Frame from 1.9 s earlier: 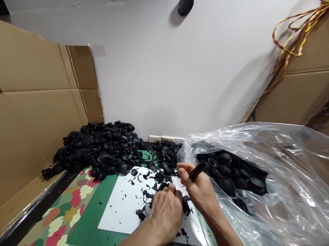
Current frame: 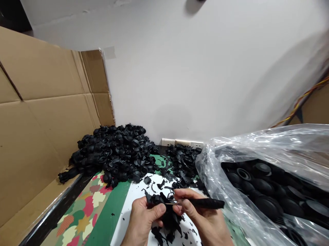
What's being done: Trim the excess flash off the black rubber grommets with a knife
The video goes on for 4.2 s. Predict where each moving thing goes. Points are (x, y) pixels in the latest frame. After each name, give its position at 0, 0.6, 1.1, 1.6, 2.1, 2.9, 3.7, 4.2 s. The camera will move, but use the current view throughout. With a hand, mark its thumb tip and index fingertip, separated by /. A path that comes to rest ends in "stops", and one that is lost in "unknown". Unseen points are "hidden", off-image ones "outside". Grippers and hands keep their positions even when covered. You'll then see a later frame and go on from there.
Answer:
black-handled trimming knife: (202, 204) (202, 203) (204, 194) (212, 206) (202, 217) (198, 205) (206, 222) (201, 204)
black ribbed rubber grommet: (161, 206) (161, 205) (163, 215) (163, 203) (163, 205) (158, 206) (159, 205) (155, 211)
left hand: (168, 202)/(166, 202) (169, 204)/(165, 206) (169, 208)/(169, 211) (160, 198)/(157, 190) (162, 199)/(157, 195) (155, 200)/(151, 193) (160, 200)/(159, 191) (159, 208)/(160, 198)
right hand: (182, 196)/(177, 192) (178, 198)/(176, 196) (188, 184)/(186, 187) (186, 199)/(182, 199) (176, 210)/(173, 208) (183, 197)/(180, 204) (177, 214)/(173, 211) (186, 198)/(182, 203)

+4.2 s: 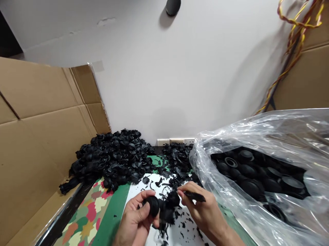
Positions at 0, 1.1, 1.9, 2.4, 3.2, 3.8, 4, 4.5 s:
black-handled trimming knife: (193, 195) (199, 201) (199, 206) (188, 229) (172, 200) (186, 179) (183, 187) (180, 199)
black ribbed rubber grommet: (152, 206) (157, 203) (157, 205) (161, 207) (158, 211) (159, 230) (157, 212) (154, 205)
left hand: (154, 203)/(156, 195) (163, 204)/(162, 199) (163, 207)/(152, 203) (168, 209)/(155, 210) (161, 214)/(157, 210) (164, 229)/(153, 216) (158, 217)/(150, 208) (159, 206)/(153, 196)
right hand: (178, 192)/(177, 197) (177, 202)/(174, 200) (173, 201)/(173, 199) (176, 208)/(169, 206) (166, 201)/(168, 207) (176, 185)/(178, 192) (176, 187)/(183, 197) (170, 198)/(177, 209)

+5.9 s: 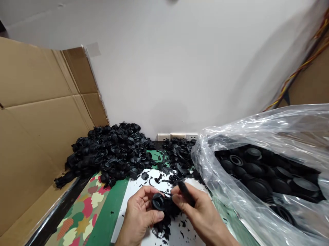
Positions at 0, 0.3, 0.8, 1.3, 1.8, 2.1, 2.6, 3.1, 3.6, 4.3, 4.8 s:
black-handled trimming knife: (186, 193) (168, 208) (196, 164) (192, 181) (195, 181) (195, 179) (194, 176) (184, 186) (178, 194) (177, 190) (178, 190)
black ribbed rubber grommet: (159, 202) (160, 203) (167, 216) (163, 209) (162, 207) (162, 207) (160, 205) (158, 202) (158, 202) (163, 203) (159, 198)
left hand: (165, 214)/(159, 194) (168, 222)/(163, 198) (171, 236)/(169, 207) (169, 226)/(163, 202) (170, 219)/(163, 197) (169, 216)/(161, 196) (167, 214)/(160, 195) (163, 213)/(156, 193) (164, 210)/(158, 193) (167, 213)/(158, 200) (164, 204)/(157, 193)
right hand: (174, 192)/(175, 200) (176, 208)/(174, 211) (186, 165)/(189, 175) (185, 179)/(185, 187) (187, 178)/(185, 185) (186, 177)/(187, 188) (186, 178)/(181, 187) (176, 187)/(177, 197) (169, 198)/(172, 211) (166, 194)/(174, 211) (166, 193)/(174, 211)

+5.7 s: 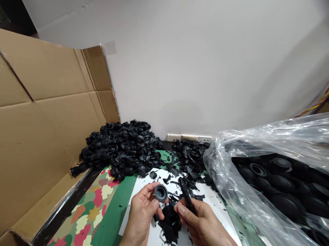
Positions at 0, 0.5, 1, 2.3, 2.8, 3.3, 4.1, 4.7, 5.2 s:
black ribbed rubber grommet: (160, 193) (162, 194) (161, 194) (161, 194) (161, 194) (169, 200) stops
left hand: (163, 194)/(162, 185) (164, 196)/(164, 186) (163, 196)/(163, 187) (162, 196)/(162, 185) (162, 195)/(161, 185) (169, 201)/(169, 190) (171, 204)/(171, 189) stops

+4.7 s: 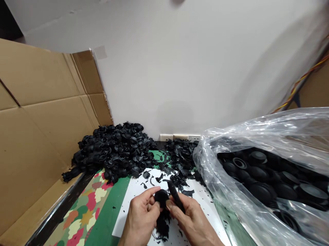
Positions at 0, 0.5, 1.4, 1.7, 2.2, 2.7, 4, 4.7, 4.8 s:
black-handled trimming knife: (175, 195) (174, 195) (162, 217) (188, 187) (170, 206) (160, 214) (183, 189) stops
left hand: (162, 201)/(161, 187) (162, 201)/(160, 188) (161, 209)/(165, 199) (161, 201)/(160, 194) (160, 201)/(161, 191) (163, 206)/(162, 194) (158, 194)/(158, 188) (158, 198)/(157, 187) (158, 198)/(157, 187)
right hand: (165, 199)/(170, 210) (163, 196)/(169, 213) (175, 215)/(166, 215) (181, 192)/(180, 197) (171, 206)/(164, 213) (174, 211)/(167, 210) (175, 191)/(173, 196) stops

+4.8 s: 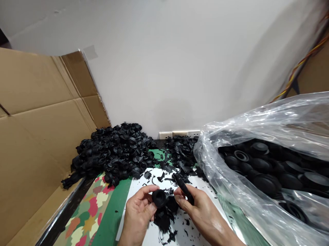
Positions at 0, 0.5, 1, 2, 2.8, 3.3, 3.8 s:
black-handled trimming knife: (184, 188) (169, 204) (159, 212) (180, 190) (176, 194) (179, 195) (179, 192)
left hand: (160, 200)/(158, 189) (161, 203)/(159, 190) (162, 209)/(161, 195) (157, 199)/(156, 189) (166, 209)/(163, 192) (164, 210)/(158, 196) (161, 206)/(157, 196)
right hand: (176, 193)/(175, 198) (167, 202)/(165, 213) (174, 209)/(167, 207) (172, 192)/(174, 199) (162, 202)/(163, 208) (162, 202)/(172, 212) (164, 200)/(172, 213)

